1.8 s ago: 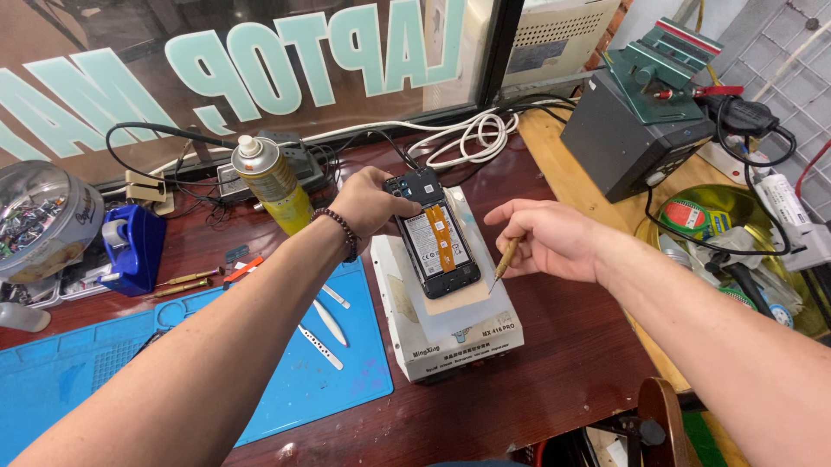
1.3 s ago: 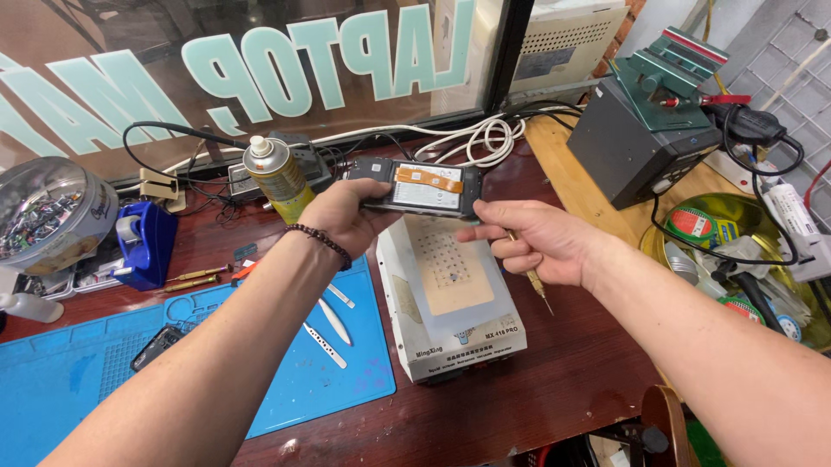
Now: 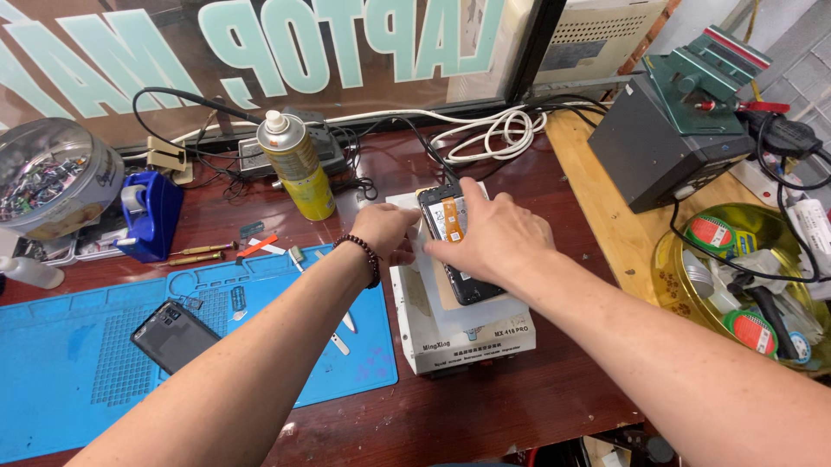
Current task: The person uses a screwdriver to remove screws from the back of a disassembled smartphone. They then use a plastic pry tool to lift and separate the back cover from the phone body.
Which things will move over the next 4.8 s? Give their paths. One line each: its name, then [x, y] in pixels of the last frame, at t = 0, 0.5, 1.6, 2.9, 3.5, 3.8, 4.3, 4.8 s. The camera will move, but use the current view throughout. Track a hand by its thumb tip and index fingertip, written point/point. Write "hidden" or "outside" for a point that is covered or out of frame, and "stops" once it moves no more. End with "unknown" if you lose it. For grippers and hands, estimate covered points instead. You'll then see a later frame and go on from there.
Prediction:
opened black smartphone: [457, 241] [473, 219] [468, 238] stops
brass precision screwdriver: hidden hidden [504, 193] [500, 198] [477, 166] [477, 163] [476, 167] [472, 178]
left hand: [419, 212]/[418, 222] [424, 194]/[418, 199] [422, 249]/[420, 246] [407, 243]/[408, 236] [411, 188]/[410, 177] [412, 185]/[417, 177] [416, 186]/[418, 176] [421, 196]/[420, 185]
right hand: [436, 251]/[474, 188] [451, 226]/[497, 167] [530, 150]/[512, 147] [530, 167]/[519, 172] [495, 147]/[494, 130] [496, 142]/[496, 127] [495, 149]/[493, 133] [481, 161]/[480, 148]

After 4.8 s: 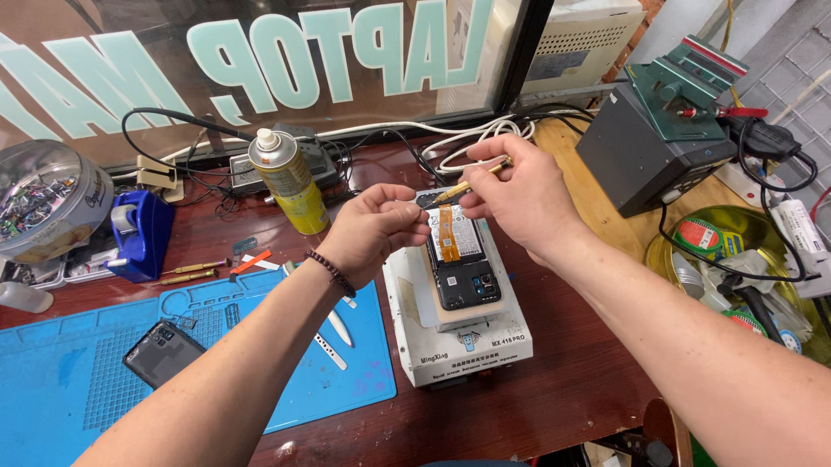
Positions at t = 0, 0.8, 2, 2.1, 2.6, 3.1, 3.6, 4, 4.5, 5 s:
brass precision screwdriver: [461, 188] [451, 172] [445, 179] [446, 179] [451, 180] [450, 176] [470, 171] [466, 166] [443, 166] [447, 168]
left hand: [412, 208]/[411, 197] [413, 216]/[442, 169] [401, 259]/[402, 244] [416, 264]/[410, 247] [411, 256]/[413, 255] [409, 261]/[409, 258] [399, 248]/[399, 253] [388, 225]/[380, 214] [390, 192]/[394, 189] [395, 191]/[399, 188]
right hand: [469, 172]/[469, 159] [452, 156]/[436, 139] [441, 162]/[430, 143] [443, 165]/[435, 147] [451, 163]/[454, 148] [447, 165]/[434, 147] [474, 161]/[471, 141] [477, 149]/[474, 127] [452, 150]/[449, 125] [454, 154]/[450, 131]

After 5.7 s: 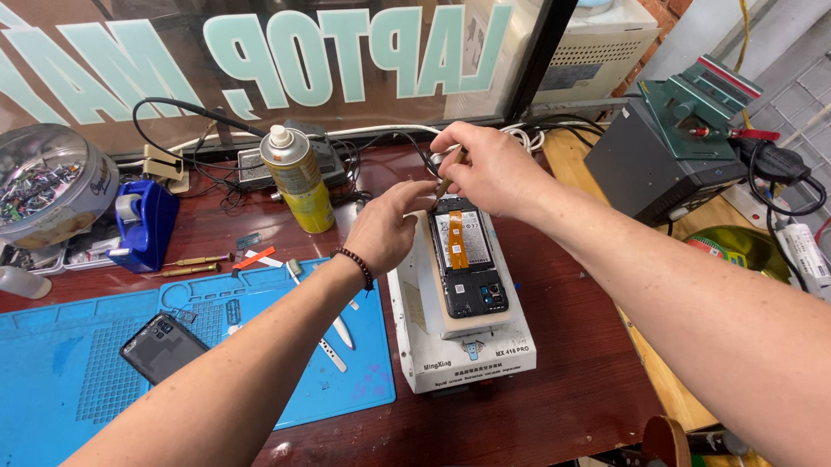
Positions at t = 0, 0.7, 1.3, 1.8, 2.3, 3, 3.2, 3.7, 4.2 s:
left hand: [406, 223]/[432, 187] [404, 229]/[422, 183] [406, 264]/[411, 252] [413, 265]/[413, 266] [390, 248]/[386, 251] [391, 186]/[398, 187] [394, 185]/[399, 185] [395, 184]/[398, 184] [406, 209]/[425, 180]
right hand: [446, 168]/[437, 151] [431, 178]/[437, 157] [436, 166]/[424, 151] [440, 171]/[445, 161] [448, 170]/[446, 156] [454, 151]/[460, 132] [453, 155]/[458, 135] [452, 150]/[453, 132] [448, 155]/[436, 136]

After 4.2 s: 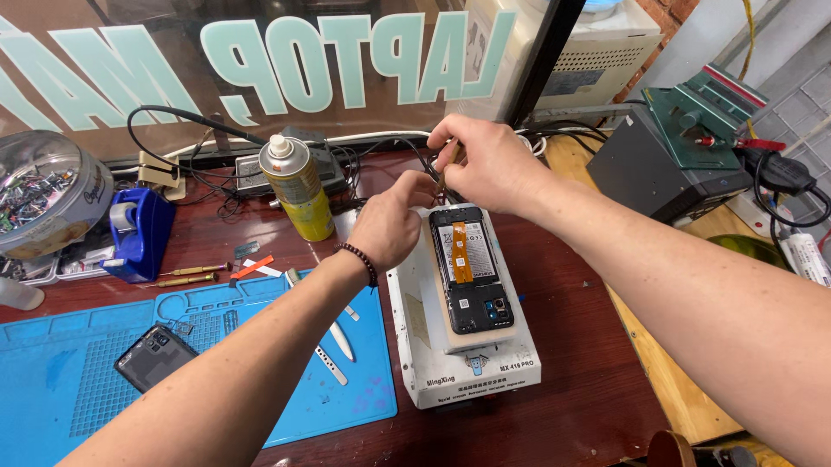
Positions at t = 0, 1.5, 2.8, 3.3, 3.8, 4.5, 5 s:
brass precision screwdriver: [448, 169] [440, 169] [483, 207] [484, 211] [489, 213] [481, 183] [474, 188]
left hand: [406, 215]/[425, 187] [446, 246]/[408, 204] [429, 275]/[422, 271] [422, 284]/[418, 285] [405, 260]/[403, 267] [406, 210]/[409, 198] [411, 205]/[417, 191]
right hand: [449, 162]/[437, 143] [433, 180]/[435, 159] [490, 197]/[490, 185] [487, 207]/[489, 195] [494, 206]/[496, 192] [487, 175]/[490, 157] [477, 180]/[479, 162]

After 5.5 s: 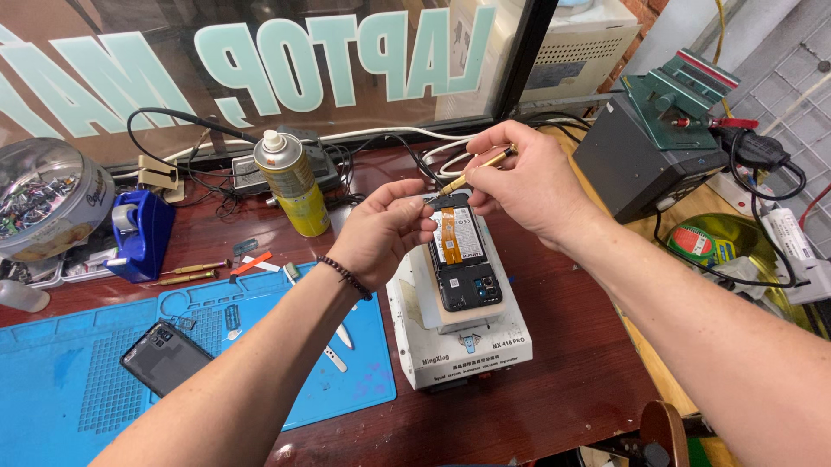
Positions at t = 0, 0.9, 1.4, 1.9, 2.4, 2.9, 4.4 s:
brass precision screwdriver: [462, 179] [473, 167] [466, 172] [466, 171] [465, 182] [465, 185] [482, 200]
left hand: [416, 200]/[421, 187] [431, 224]/[462, 172] [434, 222]/[450, 176] [388, 256]/[395, 246] [409, 275]/[412, 272] [407, 274]/[408, 272] [419, 279]/[417, 275]
right hand: [469, 170]/[470, 151] [469, 169]/[464, 151] [457, 171]/[458, 156] [461, 170]/[448, 148] [463, 172]/[455, 160] [466, 177]/[459, 166] [485, 191]/[483, 180]

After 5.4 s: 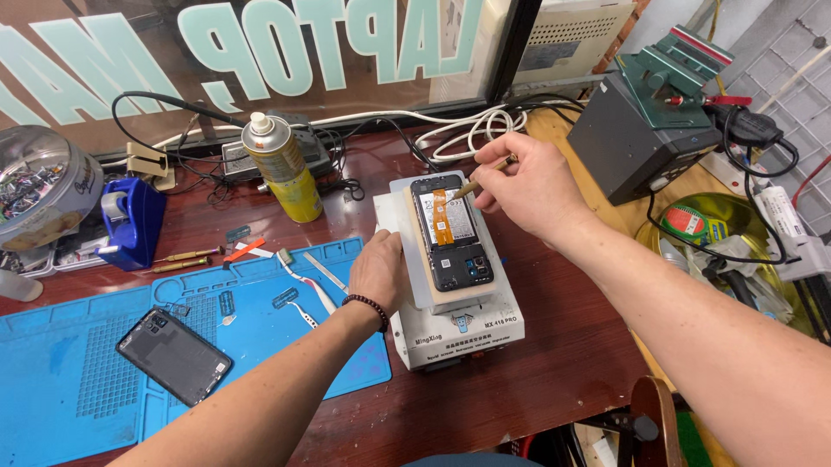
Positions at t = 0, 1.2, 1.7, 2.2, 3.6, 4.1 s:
brass precision screwdriver: [471, 185] [455, 149] [453, 154] [458, 148] [474, 164] [474, 167]
left hand: [405, 256]/[403, 253] [382, 178]/[386, 167] [390, 171]/[399, 162] [404, 166]/[410, 159] [432, 207]/[468, 158] [433, 205]/[462, 157]
right hand: [479, 171]/[478, 164] [470, 135]/[468, 120] [462, 138]/[462, 124] [464, 135]/[464, 123] [470, 156]/[472, 143] [469, 160]/[475, 149]

